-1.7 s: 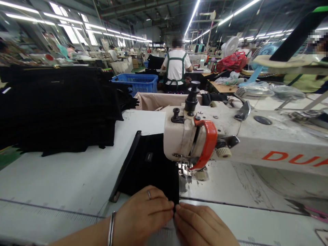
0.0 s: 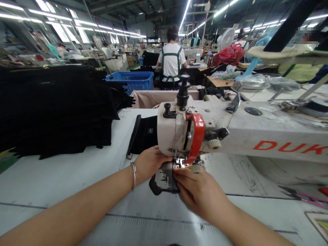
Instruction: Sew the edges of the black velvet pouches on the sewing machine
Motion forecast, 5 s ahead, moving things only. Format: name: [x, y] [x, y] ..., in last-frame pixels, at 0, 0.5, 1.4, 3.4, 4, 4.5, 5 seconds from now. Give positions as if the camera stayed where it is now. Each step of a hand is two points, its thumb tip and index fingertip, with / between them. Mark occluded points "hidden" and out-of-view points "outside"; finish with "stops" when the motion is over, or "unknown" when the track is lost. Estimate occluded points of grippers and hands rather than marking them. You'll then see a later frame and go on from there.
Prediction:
black velvet zipper pouch: [151, 137] [132, 202] [139, 208] [136, 215] [134, 206] [136, 191] [140, 184]
left hand: [168, 157]/[172, 161] [166, 186]/[178, 176] [166, 203]/[179, 186] outside/[178, 240] [172, 204]/[184, 188] [174, 185]/[181, 173] [176, 224]/[179, 202]
right hand: [181, 183]/[172, 177] [184, 186]/[175, 184] [192, 215]/[181, 215] outside [190, 227]/[179, 225] [186, 210]/[175, 203] [191, 200]/[171, 193]

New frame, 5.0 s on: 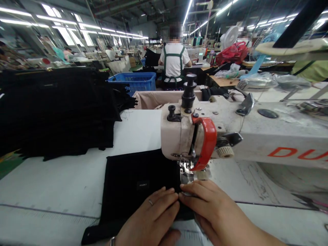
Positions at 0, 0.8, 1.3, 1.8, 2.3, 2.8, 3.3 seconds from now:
black velvet zipper pouch: [142, 188] [147, 158] [150, 150] [149, 156] [149, 154] [149, 151] [148, 150]
left hand: [180, 234]/[183, 208] [177, 189]/[181, 178] [169, 179]/[175, 181] [174, 182]/[178, 182] [176, 175]/[181, 177] [176, 168]/[177, 171] [175, 167]/[178, 169]
right hand: [196, 207]/[175, 199] [193, 190]/[179, 176] [196, 174]/[201, 182] [188, 188]/[181, 188] [187, 183]/[183, 187] [188, 176]/[182, 176] [187, 173]/[182, 173]

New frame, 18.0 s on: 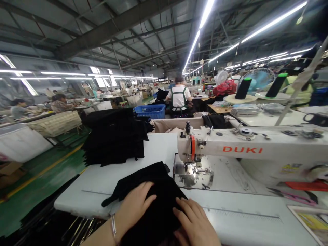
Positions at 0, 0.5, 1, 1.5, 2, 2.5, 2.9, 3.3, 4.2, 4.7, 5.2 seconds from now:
black velvet zipper pouch: [151, 200] [159, 203] [177, 224] [179, 229] [180, 232] [173, 243] [173, 242] [165, 241] [164, 183] stops
left hand: [155, 197]/[156, 187] [164, 190]/[167, 190] [171, 214]/[172, 202] [170, 218]/[172, 216] [166, 227]/[171, 222] [167, 233]/[169, 223] [170, 227]/[166, 215] [166, 217]/[159, 200] [183, 167]/[187, 165] [181, 178]/[189, 172] [183, 177]/[190, 172]
right hand: [181, 232]/[173, 212] [186, 214]/[183, 204] [189, 223]/[191, 226] [194, 225]/[196, 231] [185, 233]/[182, 229] [181, 234]/[183, 243] [182, 231]/[187, 235] [182, 235]/[170, 242] [190, 185]/[185, 185] stops

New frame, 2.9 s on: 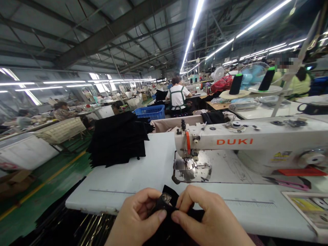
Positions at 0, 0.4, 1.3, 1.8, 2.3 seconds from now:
black velvet zipper pouch: [172, 224] [165, 223] [165, 179] stops
left hand: [168, 211]/[165, 202] [165, 204]/[159, 191] [183, 163]/[186, 161] [182, 173]/[189, 167] [183, 172]/[189, 167]
right hand: [180, 215]/[184, 218] [179, 219]/[169, 223] [190, 179]/[185, 180] stops

